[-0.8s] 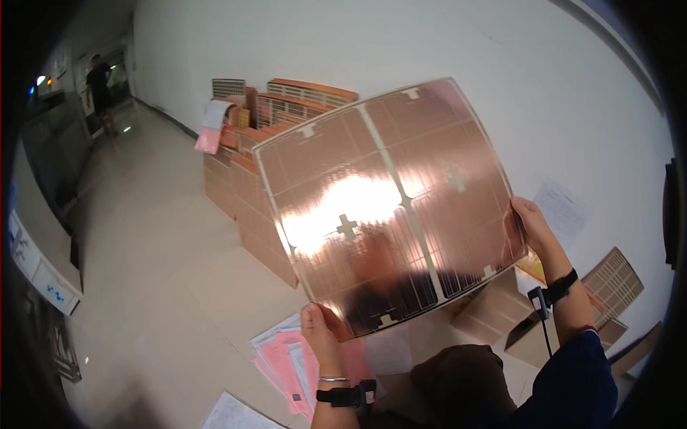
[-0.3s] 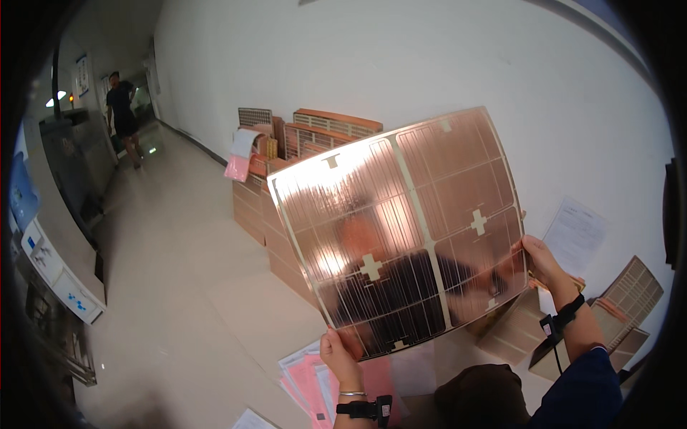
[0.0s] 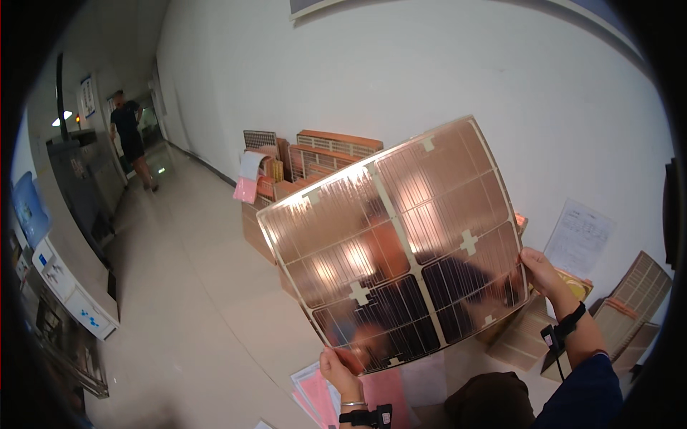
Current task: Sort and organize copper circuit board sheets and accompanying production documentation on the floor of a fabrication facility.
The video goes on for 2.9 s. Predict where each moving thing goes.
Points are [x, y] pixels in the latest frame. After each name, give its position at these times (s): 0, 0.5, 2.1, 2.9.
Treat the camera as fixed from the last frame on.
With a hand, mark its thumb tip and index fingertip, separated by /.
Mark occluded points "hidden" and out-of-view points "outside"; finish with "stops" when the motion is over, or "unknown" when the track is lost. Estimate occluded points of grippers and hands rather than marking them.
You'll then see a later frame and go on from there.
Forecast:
large shiny copper circuit board sheet: [407, 247] [404, 249] [463, 263] [454, 286]
left hand: [326, 348]/[340, 357] [323, 347]/[340, 354] [297, 390]/[300, 386] [354, 425]/[348, 418]
right hand: [526, 251]/[521, 264] [527, 253]/[518, 267] [555, 229]/[553, 232] [510, 252]/[513, 242]

